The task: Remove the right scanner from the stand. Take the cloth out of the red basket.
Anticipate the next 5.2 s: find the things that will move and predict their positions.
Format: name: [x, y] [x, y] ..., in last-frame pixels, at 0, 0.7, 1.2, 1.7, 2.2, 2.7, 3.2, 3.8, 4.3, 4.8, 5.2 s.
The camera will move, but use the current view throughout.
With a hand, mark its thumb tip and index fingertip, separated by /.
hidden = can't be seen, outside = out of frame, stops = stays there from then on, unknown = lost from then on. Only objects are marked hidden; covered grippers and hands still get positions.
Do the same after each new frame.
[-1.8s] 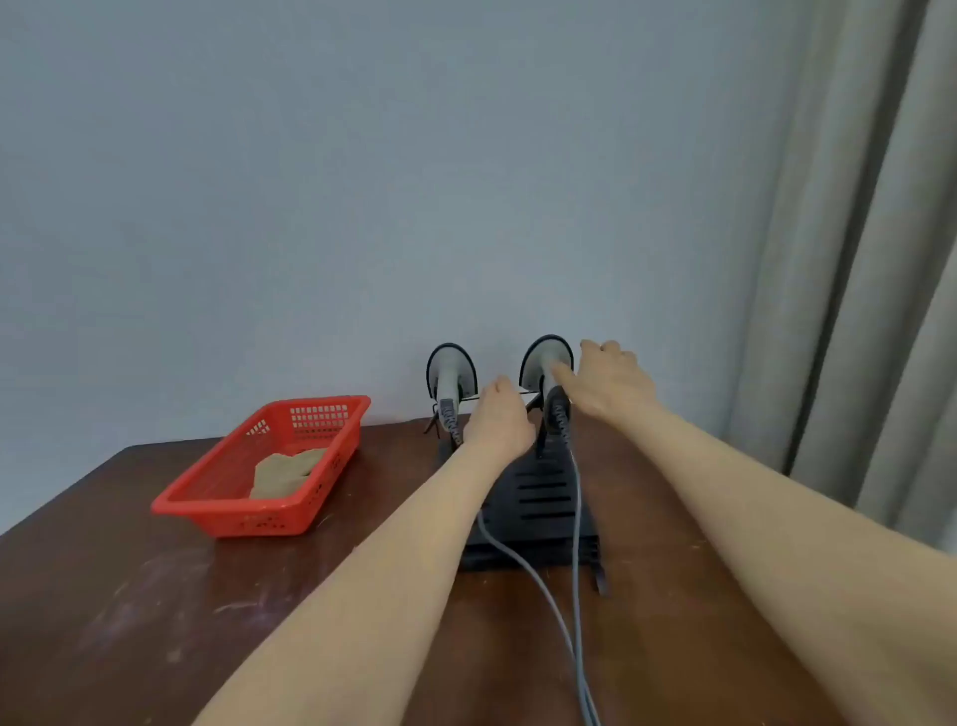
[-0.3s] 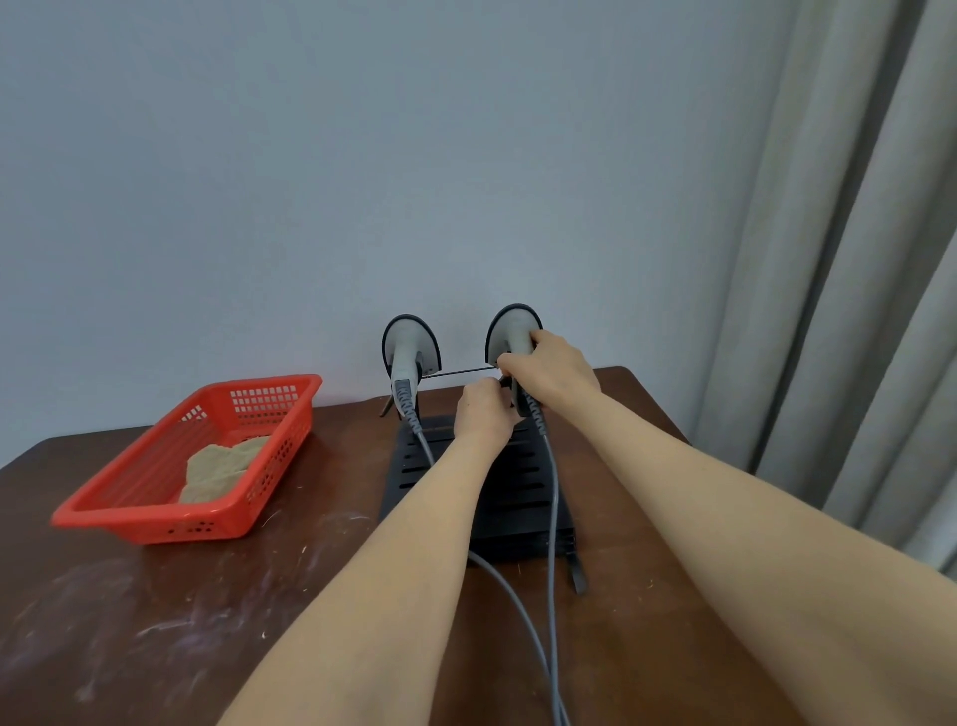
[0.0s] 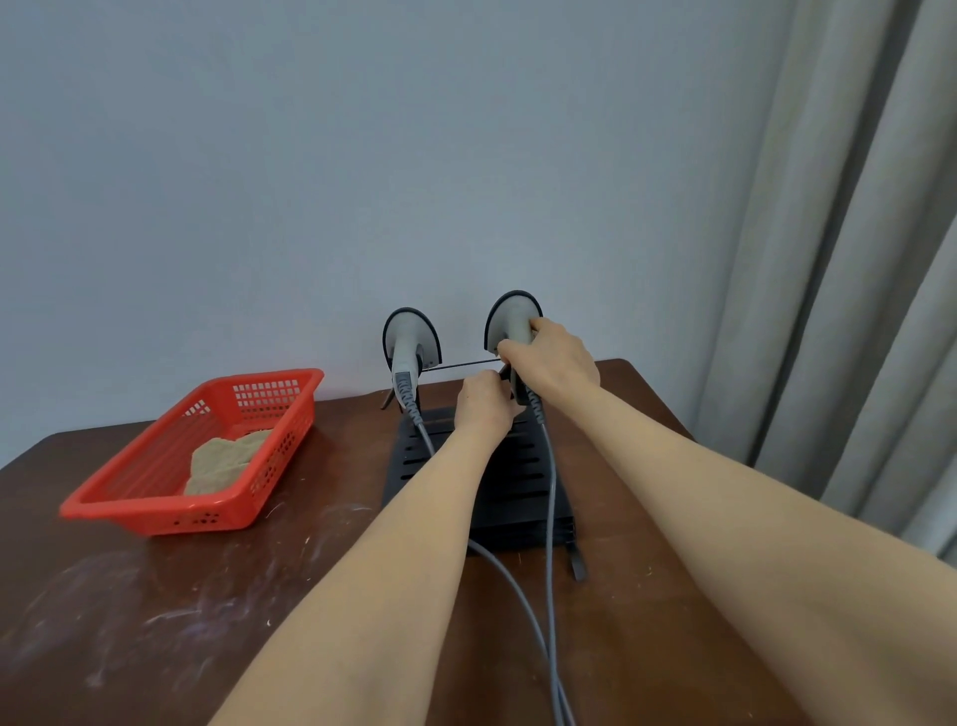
gray barcode scanner: [517, 331] [518, 300] [447, 310] [418, 380] [430, 398] [425, 415] [411, 429] [404, 426] [394, 434] [390, 422] [362, 400]
left hand: [511, 400]/[505, 407] [511, 406]/[493, 403] [435, 347]/[435, 355] [399, 361]/[418, 385] [428, 379]/[435, 399] [235, 387]/[311, 398] [191, 376]/[302, 399] [189, 371]/[302, 398] [178, 373]/[290, 397] [169, 369]/[273, 395] [136, 369]/[245, 380]
right hand: [506, 349]/[517, 348] [506, 315]/[527, 283] [458, 342]/[442, 320] [450, 411]/[416, 385] [400, 386]/[397, 441] [391, 416]/[400, 450] [376, 434]/[395, 467] [365, 429]/[379, 465] [357, 440]/[383, 473] [348, 426]/[368, 457] [329, 430]/[341, 432]

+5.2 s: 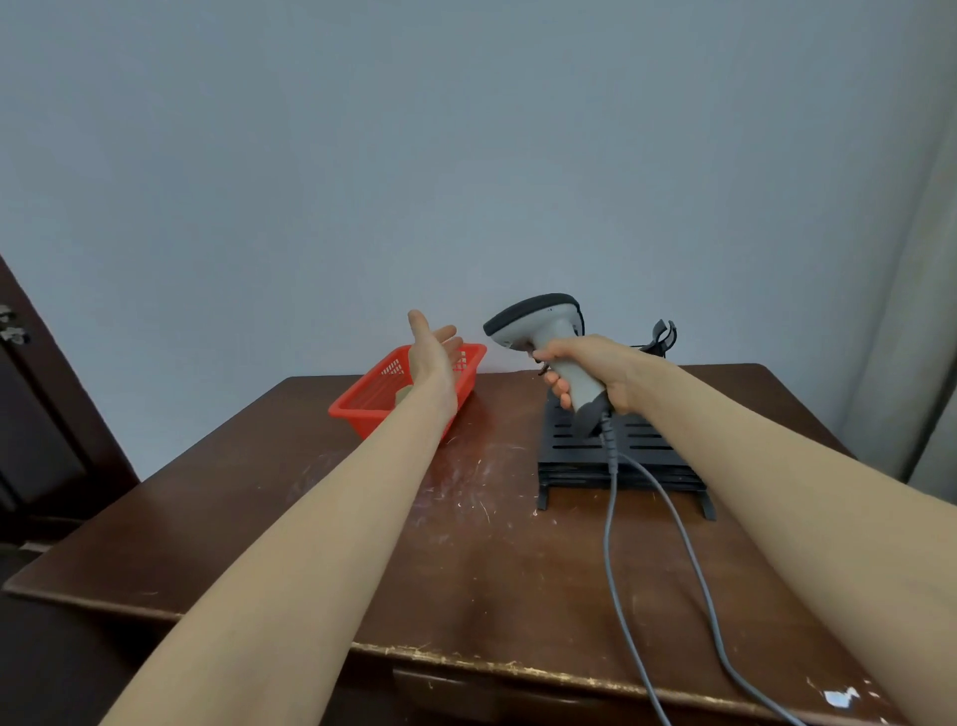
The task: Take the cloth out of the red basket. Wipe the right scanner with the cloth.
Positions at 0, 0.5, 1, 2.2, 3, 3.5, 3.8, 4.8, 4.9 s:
gray barcode scanner: [556, 343] [513, 342] [494, 340] [528, 319] [702, 334] [691, 339] [676, 337] [688, 338] [685, 338]
beige cloth: [404, 394] [416, 394] [428, 395] [456, 336] [646, 364] [630, 362] [631, 359] [672, 368] [663, 351]
left hand: [414, 312]/[466, 330] [421, 352]/[452, 354] [416, 385]/[411, 372] [449, 311]/[444, 316] [634, 329]/[637, 326] [625, 324]/[620, 338] [637, 327]/[641, 337] [664, 370]/[683, 344] [654, 354]/[669, 324]
right hand: [531, 361]/[536, 366] [504, 367]/[501, 362] [478, 356]/[481, 355] [507, 333]/[508, 339] [666, 347]/[656, 344] [657, 357]/[658, 355] [633, 354]/[643, 357] [711, 315]/[649, 342] [706, 315]/[647, 335]

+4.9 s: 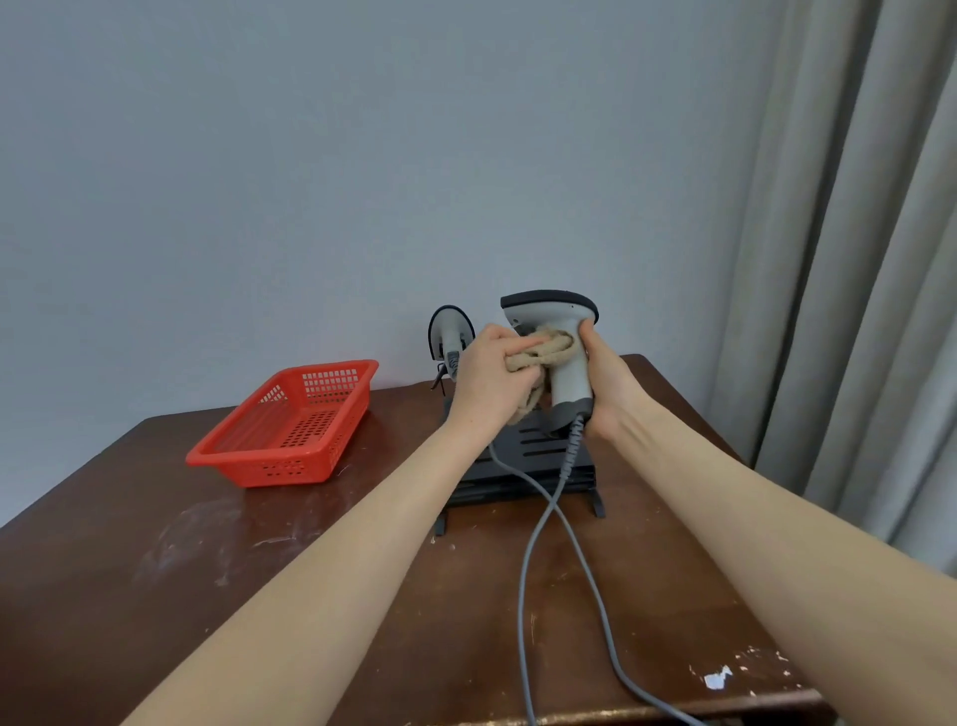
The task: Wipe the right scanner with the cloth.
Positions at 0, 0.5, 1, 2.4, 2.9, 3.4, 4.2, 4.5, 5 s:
beige cloth: [540, 359] [539, 358] [540, 357] [569, 379] [570, 398] [556, 368] [565, 398] [566, 390] [566, 413]
left hand: [533, 362]/[545, 330] [533, 360]/[544, 327] [539, 354]/[550, 323] [565, 377]/[586, 356] [560, 395]/[593, 378] [549, 363]/[572, 337] [560, 394]/[591, 370] [555, 384]/[586, 351] [559, 404]/[588, 400]

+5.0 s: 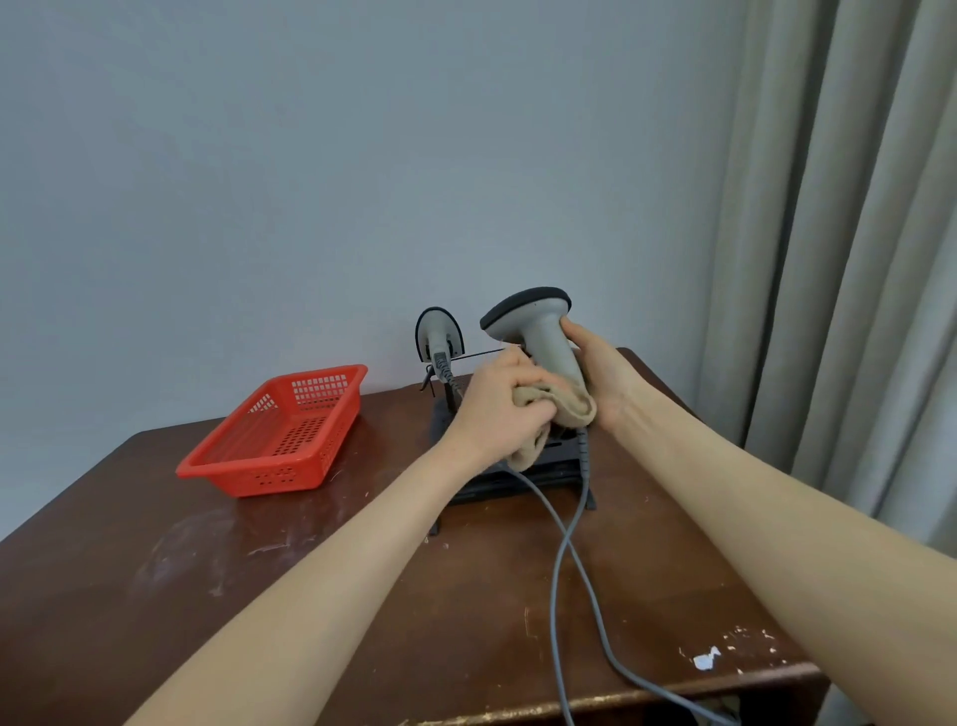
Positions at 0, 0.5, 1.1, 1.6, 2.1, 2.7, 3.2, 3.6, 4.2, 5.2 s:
gray barcode scanner: [546, 340] [548, 338] [540, 349] [539, 345] [550, 345] [543, 343] [543, 342] [543, 341] [536, 350] [538, 358]
beige cloth: [550, 407] [551, 395] [524, 360] [521, 358] [492, 366] [525, 348] [485, 374] [496, 361] [511, 350] [520, 367]
left hand: [543, 399]/[571, 393] [538, 395]/[564, 365] [514, 359]/[528, 332] [512, 360]/[526, 327] [479, 363]/[497, 349] [518, 346]/[529, 322] [475, 363]/[490, 348] [484, 335]/[500, 325] [511, 343]/[520, 336] [522, 356]/[523, 345]
right hand: [551, 317]/[524, 349] [557, 317]/[526, 349] [543, 329]/[511, 359] [542, 325]/[509, 351] [556, 330]/[524, 359] [543, 326]/[512, 348] [543, 320]/[517, 351] [544, 312]/[515, 340] [533, 337]/[510, 352] [529, 344]/[512, 361]

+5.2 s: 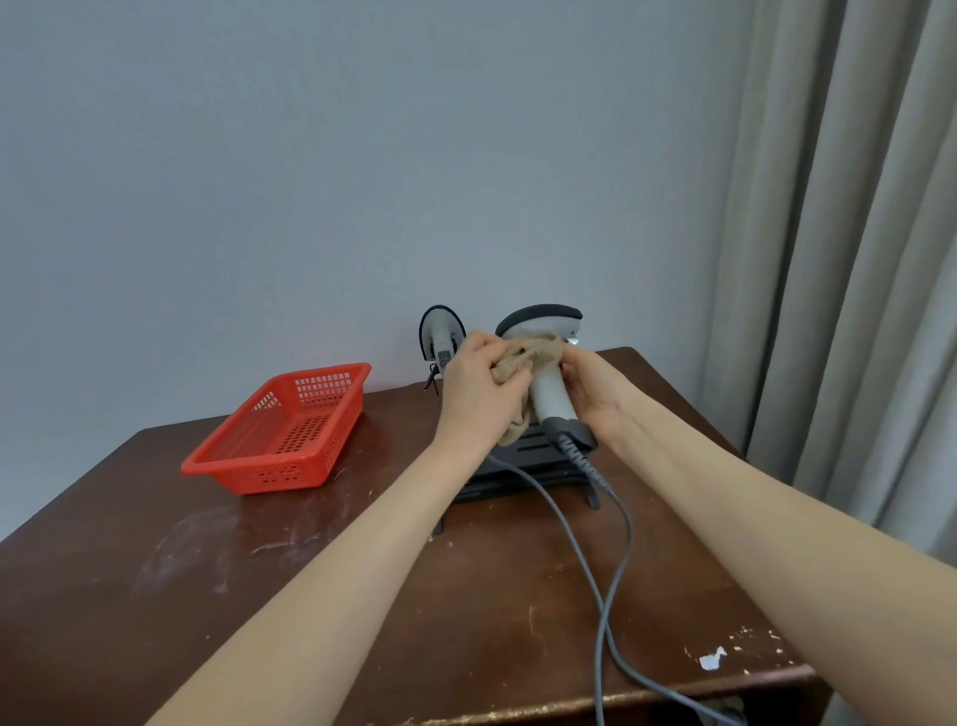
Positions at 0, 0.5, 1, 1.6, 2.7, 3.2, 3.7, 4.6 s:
gray barcode scanner: [543, 356] [550, 364] [554, 365] [549, 361] [541, 361] [537, 361] [530, 366] [537, 376]
beige cloth: [525, 365] [540, 404] [528, 437] [497, 369] [546, 396] [563, 408] [561, 429] [532, 395]
left hand: [527, 355]/[528, 343] [542, 391]/[550, 375] [533, 415]/[547, 417] [491, 356]/[503, 328] [545, 396]/[565, 371] [561, 407]/[573, 390] [569, 425]/[575, 417] [527, 386]/[535, 377]
right hand: [534, 342]/[516, 359] [543, 342]/[520, 367] [551, 344]/[527, 368] [548, 354]/[528, 366] [554, 352]/[531, 372] [541, 362]/[529, 376] [533, 366]/[526, 381] [539, 367]/[520, 385]

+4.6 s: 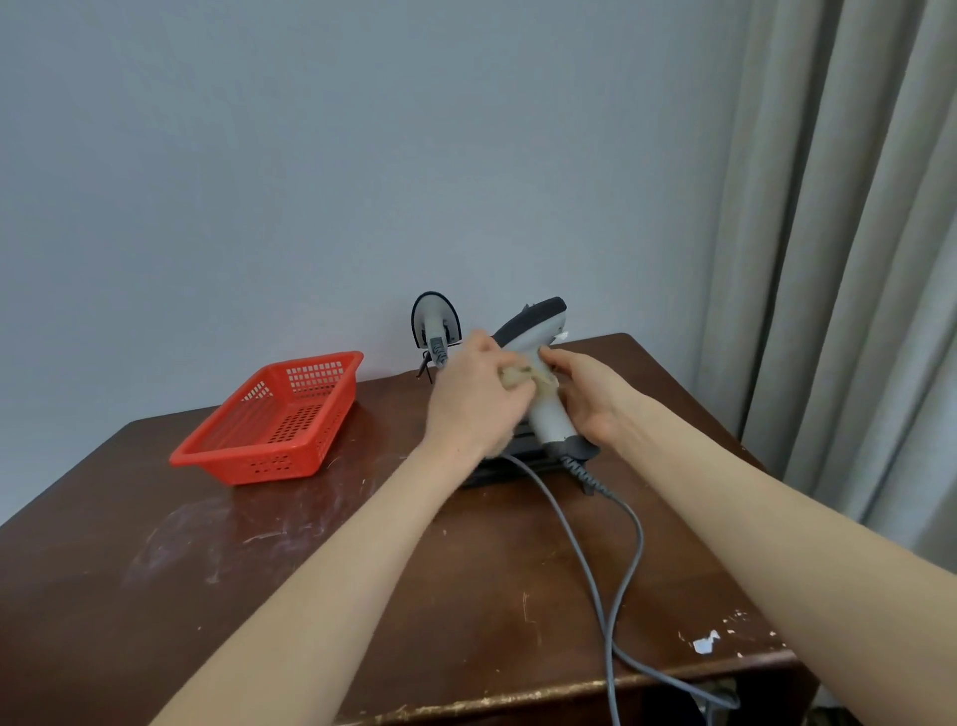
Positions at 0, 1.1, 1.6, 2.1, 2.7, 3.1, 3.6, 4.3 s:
gray barcode scanner: [531, 362] [557, 339] [561, 334] [565, 334] [567, 331] [535, 337] [564, 343] [542, 333]
beige cloth: [525, 382] [546, 362] [561, 375] [581, 398] [521, 396] [531, 405] [518, 428] [537, 372]
left hand: [521, 372]/[529, 363] [547, 374]/[551, 338] [562, 385]/[568, 348] [579, 405]/[587, 368] [518, 372]/[520, 372] [556, 375]/[551, 377] [542, 361]/[544, 378] [541, 383]/[550, 356]
right hand: [533, 353]/[514, 371] [585, 299]/[520, 338] [571, 300]/[530, 338] [577, 303]/[548, 348] [579, 293]/[533, 329] [546, 319]/[515, 349] [550, 315]/[531, 337] [584, 294]/[501, 342]

